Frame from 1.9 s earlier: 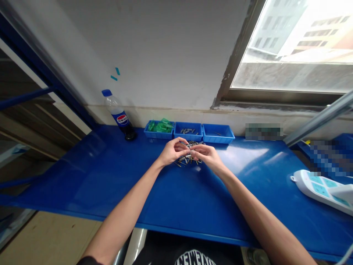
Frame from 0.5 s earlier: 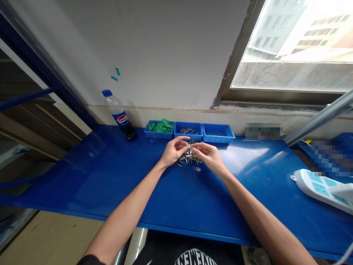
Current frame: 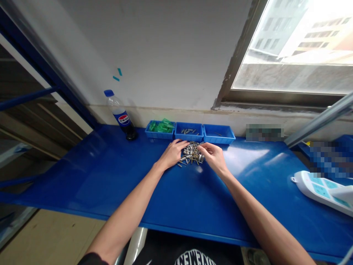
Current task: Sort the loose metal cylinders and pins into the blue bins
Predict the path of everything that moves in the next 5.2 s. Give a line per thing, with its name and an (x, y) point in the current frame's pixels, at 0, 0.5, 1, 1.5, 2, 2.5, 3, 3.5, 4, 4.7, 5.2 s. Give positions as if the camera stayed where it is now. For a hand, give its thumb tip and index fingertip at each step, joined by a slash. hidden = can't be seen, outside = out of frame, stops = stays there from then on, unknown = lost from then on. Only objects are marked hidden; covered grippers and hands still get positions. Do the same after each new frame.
left hand: (181, 149)/(190, 144) (179, 146)/(183, 144) (188, 144)/(187, 137) (189, 147)/(191, 143) (182, 150)/(188, 149) (187, 148)/(188, 145) (191, 153)/(191, 150) (182, 164)/(184, 155) (182, 152)/(184, 150) (192, 149)/(189, 145) (180, 151)/(183, 147)
right hand: (199, 147)/(198, 151) (199, 148)/(198, 136) (197, 147)/(196, 142) (194, 150)/(194, 151) (198, 148)/(198, 136) (197, 149)/(195, 143) (200, 146)/(198, 144) (204, 145)/(207, 132) (203, 145)/(204, 135) (194, 151)/(193, 148) (207, 142)/(209, 133)

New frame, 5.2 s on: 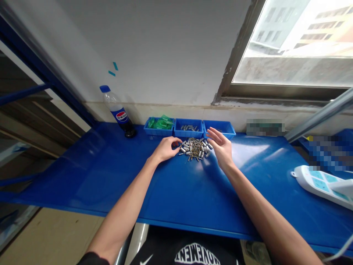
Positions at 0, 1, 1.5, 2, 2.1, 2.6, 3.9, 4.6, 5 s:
left hand: (179, 148)/(183, 144) (190, 146)/(188, 143) (184, 155)/(188, 150) (180, 151)/(186, 148) (182, 150)/(186, 146) (194, 150)/(191, 146) (181, 147)/(184, 147) (191, 145)/(188, 138) (185, 152)/(188, 148)
right hand: (206, 138)/(209, 129) (194, 147)/(192, 143) (204, 139)/(207, 131) (203, 141)/(204, 134) (203, 141)/(202, 136) (194, 148)/(193, 146) (205, 141)/(203, 135) (197, 144)/(195, 141) (196, 146)/(195, 141)

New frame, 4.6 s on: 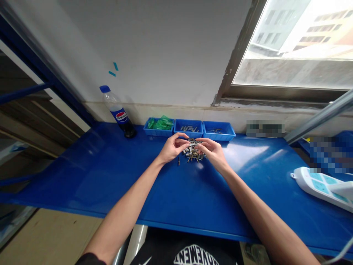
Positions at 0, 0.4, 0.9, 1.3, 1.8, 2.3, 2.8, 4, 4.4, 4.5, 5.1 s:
thin metal pin: hidden hidden hidden hidden hidden hidden hidden hidden (186, 140) (190, 142) (208, 125)
left hand: (191, 146)/(188, 139) (185, 153)/(188, 149) (179, 156)/(183, 153) (178, 153)/(182, 153) (176, 154)/(181, 151) (174, 149)/(180, 147) (173, 147)/(180, 146) (182, 145)/(182, 146) (185, 142)/(186, 142) (190, 144)/(189, 143) (182, 144)/(188, 142)
right hand: (197, 145)/(195, 142) (196, 147)/(195, 142) (197, 146)/(198, 134) (197, 147)/(197, 138) (197, 146)/(196, 139) (197, 145)/(196, 138) (197, 146)/(196, 138) (197, 146)/(196, 139) (198, 144)/(196, 139) (197, 144)/(195, 141) (205, 140)/(212, 127)

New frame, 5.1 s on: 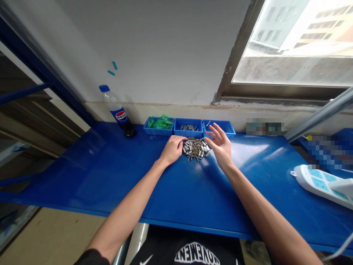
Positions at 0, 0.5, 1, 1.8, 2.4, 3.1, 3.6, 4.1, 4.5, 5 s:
left hand: (182, 142)/(188, 141) (180, 144)/(186, 140) (181, 142)/(183, 139) (194, 145)/(192, 145) (189, 146)/(196, 145) (190, 139)/(193, 141) (190, 142)/(193, 143) (186, 142)/(190, 144) (193, 139)/(196, 141) (197, 142)/(197, 143)
right hand: (205, 139)/(211, 126) (203, 139)/(206, 130) (203, 140)/(204, 134) (197, 143)/(197, 143) (207, 138)/(208, 133) (202, 141)/(202, 139) (209, 136)/(209, 133) (210, 138)/(209, 135) (203, 142)/(202, 138) (206, 140)/(205, 138)

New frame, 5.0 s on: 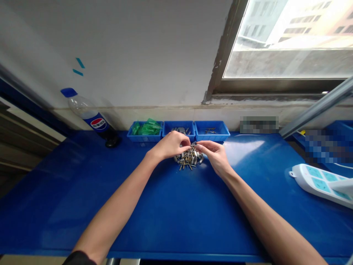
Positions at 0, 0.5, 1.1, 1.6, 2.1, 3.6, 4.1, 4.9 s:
left hand: (188, 148)/(189, 149) (178, 150)/(183, 153) (192, 142)/(193, 142) (188, 152)/(187, 151) (184, 152)/(184, 154) (183, 149)/(184, 150) (194, 151)/(193, 147) (176, 148)/(181, 147)
right hand: (198, 146)/(197, 143) (203, 144)/(205, 133) (196, 149)/(195, 143) (202, 145)/(202, 138) (201, 146)/(203, 134) (202, 145)/(202, 137) (196, 149)/(196, 148) (203, 143)/(205, 137)

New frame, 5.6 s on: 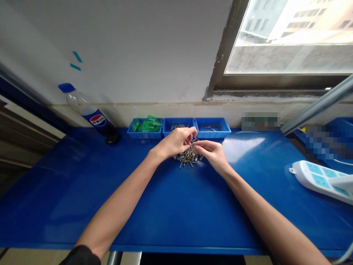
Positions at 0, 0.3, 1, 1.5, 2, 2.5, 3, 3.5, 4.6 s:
left hand: (190, 144)/(195, 140) (179, 148)/(183, 147) (174, 157)/(179, 160) (190, 146)/(193, 147) (191, 146)/(191, 146) (181, 151)/(185, 150) (186, 144)/(190, 144) (189, 148)/(189, 144) (187, 144)/(191, 145)
right hand: (195, 147)/(193, 145) (202, 141)/(203, 132) (200, 142)/(203, 131) (197, 145)/(196, 140) (197, 144)/(197, 143) (208, 136)/(207, 132) (202, 139)/(201, 137) (199, 142)/(199, 141) (201, 141)/(199, 137)

